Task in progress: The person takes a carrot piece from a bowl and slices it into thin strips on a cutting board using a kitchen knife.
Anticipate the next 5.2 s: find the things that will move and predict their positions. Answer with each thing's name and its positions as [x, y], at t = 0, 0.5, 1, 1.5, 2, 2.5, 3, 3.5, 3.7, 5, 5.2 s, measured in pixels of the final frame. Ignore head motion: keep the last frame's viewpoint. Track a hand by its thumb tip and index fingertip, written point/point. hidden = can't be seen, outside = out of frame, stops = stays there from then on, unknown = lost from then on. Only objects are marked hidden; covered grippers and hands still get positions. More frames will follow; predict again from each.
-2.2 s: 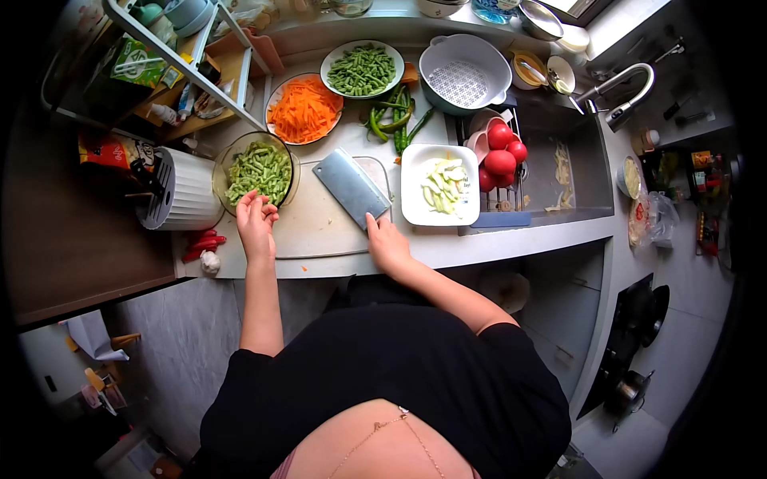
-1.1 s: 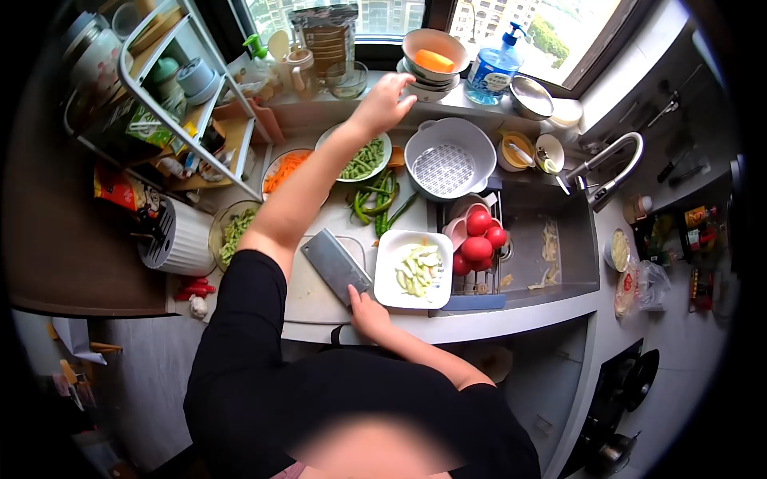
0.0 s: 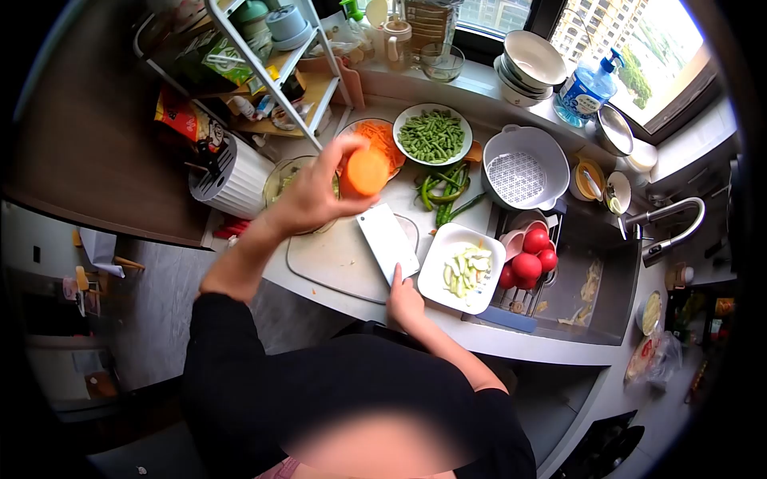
steel cleaver with black handle: [389, 245] [394, 247] [388, 260] [368, 262] [359, 263] [358, 255] [369, 259] [377, 273] [366, 251] [389, 260] [372, 263]
thick orange carrot piece: [364, 171] [348, 261] [351, 264] [359, 263] [363, 263] [366, 264] [362, 259] [365, 260] [364, 260] [357, 268] [359, 267]
left hand: [373, 199]/[363, 145] [357, 251]/[344, 241] [353, 260]/[346, 248] [362, 262]/[352, 253] [368, 267]/[358, 252] [366, 263]/[359, 259] [365, 258]/[355, 246] [366, 258]/[358, 248] [365, 257]/[357, 247] [355, 264]/[349, 253] [359, 262]/[352, 252]
right hand: [393, 297]/[402, 265] [394, 285]/[406, 266] [390, 299]/[398, 286] [380, 302]/[385, 296] [370, 305]/[375, 295] [370, 296]/[375, 292] [380, 299]/[386, 297] [387, 311]/[393, 310] [379, 292]/[384, 291] [392, 303]/[397, 301] [381, 306]/[384, 300]

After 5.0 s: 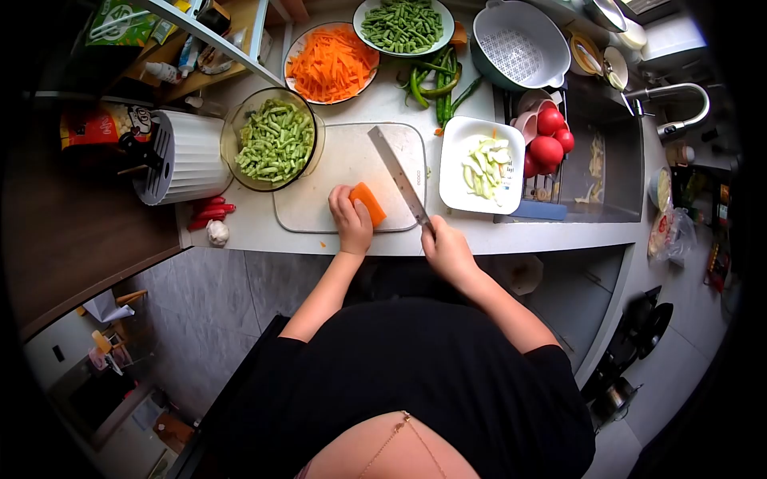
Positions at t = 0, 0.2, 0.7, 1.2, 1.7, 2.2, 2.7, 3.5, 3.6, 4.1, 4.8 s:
steel cleaver with black handle: [403, 182] [383, 192] [373, 196] [375, 181] [387, 205] [386, 163] [405, 176] [390, 185] [386, 186] [385, 196] [371, 177]
right hand: [424, 232]/[429, 228] [412, 239]/[413, 231] [402, 239]/[405, 235] [403, 226]/[408, 226] [408, 245]/[414, 243] [409, 212]/[415, 212] [421, 221]/[426, 222] [412, 232]/[415, 232] [410, 236]/[413, 233] [413, 242]/[417, 239] [395, 215]/[399, 215]

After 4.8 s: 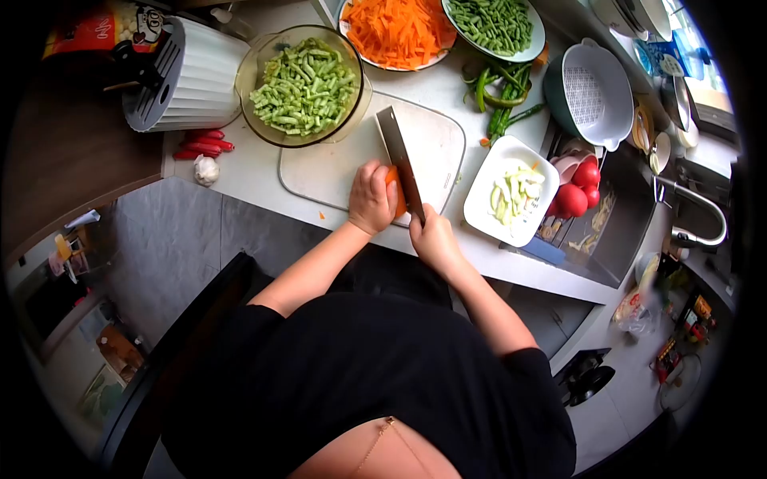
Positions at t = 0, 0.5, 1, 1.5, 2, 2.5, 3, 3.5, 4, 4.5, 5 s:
steel cleaver with black handle: [401, 165] [407, 181] [417, 193] [410, 182] [409, 177] [406, 178] [406, 175] [408, 171] [406, 167] [411, 195] [401, 168]
right hand: [414, 215]/[417, 215] [422, 240]/[426, 241] [429, 250]/[433, 253] [421, 239]/[426, 243] [422, 235]/[427, 238] [418, 229]/[422, 232] [419, 236]/[424, 239] [420, 232]/[425, 236] [417, 230]/[421, 232] [417, 251]/[424, 253] [411, 230]/[417, 230]

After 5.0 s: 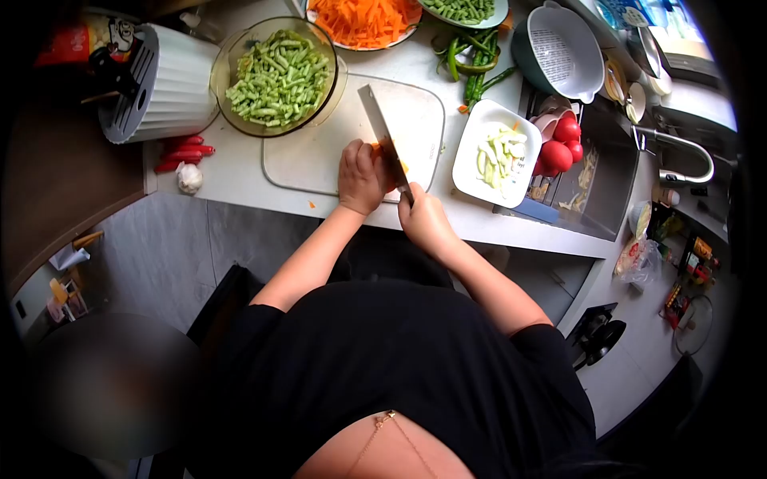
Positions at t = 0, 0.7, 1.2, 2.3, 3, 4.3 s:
steel cleaver with black handle: [386, 144] [388, 142] [419, 154] [396, 147] [402, 129] [384, 122]
thick orange carrot piece: [382, 164] [379, 169] [337, 149] [335, 157] stops
left hand: [379, 159]/[369, 145] [383, 161]/[369, 144] [351, 156]/[332, 128] [389, 178]/[395, 165] stops
right hand: [405, 203]/[410, 203] [409, 192]/[413, 191] [433, 206]/[435, 210] [424, 195]/[430, 198] [421, 181]/[430, 185] [408, 169]/[415, 172]

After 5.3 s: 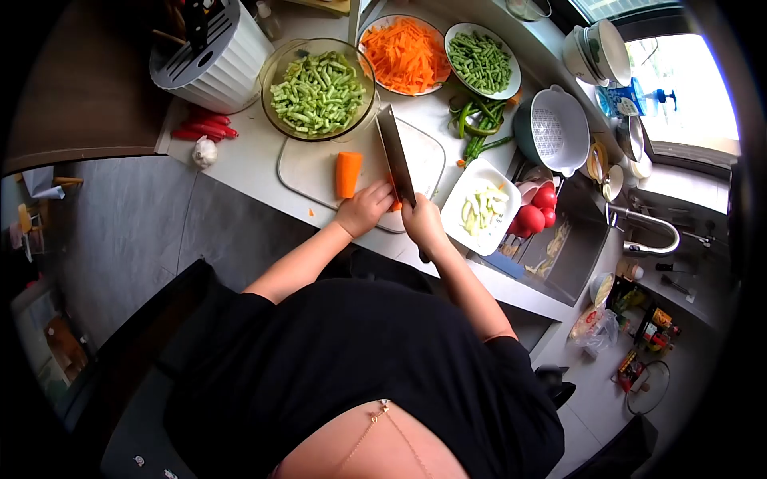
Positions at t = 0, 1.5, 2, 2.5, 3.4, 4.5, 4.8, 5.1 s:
steel cleaver with black handle: [397, 157] [394, 179] [415, 163] [419, 186] [494, 58] [457, 174] [447, 180] [429, 178]
thick orange carrot piece: [348, 175] [348, 175] [348, 175] [348, 175] [348, 175] [370, 183] [403, 191] [412, 192]
first batch of carrot slices and strips: [395, 202] [404, 189] [396, 191] [404, 194] [414, 52] hidden hidden hidden
left hand: [389, 206]/[395, 195] [387, 208]/[393, 199] [386, 202]/[389, 192] [406, 192]/[404, 170] [421, 29]/[426, 21] [379, 181]/[370, 159] [414, 190]/[399, 168] [414, 186]/[411, 168]
right hand: [407, 201]/[411, 205] [403, 222]/[406, 225] [421, 210]/[421, 213] [413, 224]/[413, 234] [481, 85]/[475, 98] [450, 219]/[444, 225] [446, 225]/[445, 230] [434, 228]/[435, 232]

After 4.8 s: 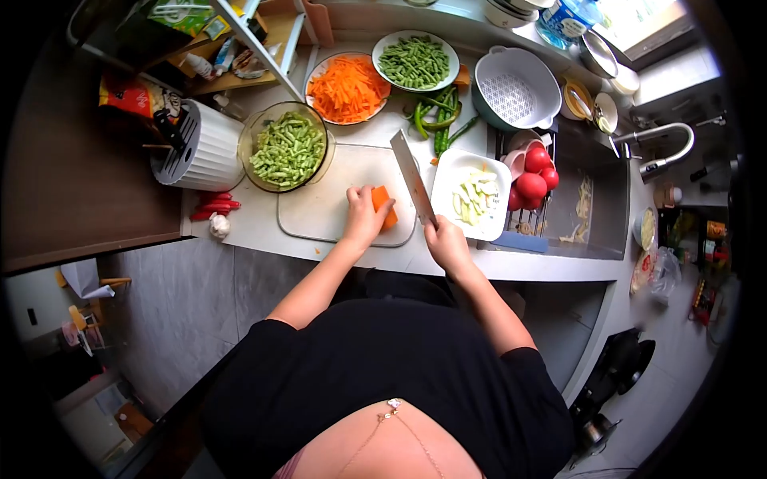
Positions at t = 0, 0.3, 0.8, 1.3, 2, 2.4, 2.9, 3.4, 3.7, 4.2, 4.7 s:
steel cleaver with black handle: [415, 181] [397, 186] [402, 190] [398, 188] [394, 185] [396, 194] [389, 176] [404, 182] [402, 180] [392, 162] [392, 181]
thick orange carrot piece: [383, 206] [390, 204] [391, 202] [392, 203] [390, 203] [390, 204] [388, 201] [364, 193] stops
left hand: [391, 201]/[372, 187] [390, 198]/[379, 183] [389, 196]/[381, 183] [389, 197]/[380, 182] [389, 199]/[379, 183] [388, 200]/[380, 185] [389, 195]/[379, 183] [391, 208]/[392, 196] stops
right hand: [428, 222]/[431, 228] [417, 228]/[422, 232] [417, 233]/[423, 237] [411, 224]/[416, 227] [408, 226]/[415, 231] [410, 233]/[416, 236] [406, 213]/[411, 216] [420, 220]/[426, 225] [418, 218]/[424, 225] [405, 196]/[412, 200] [410, 217]/[417, 221]

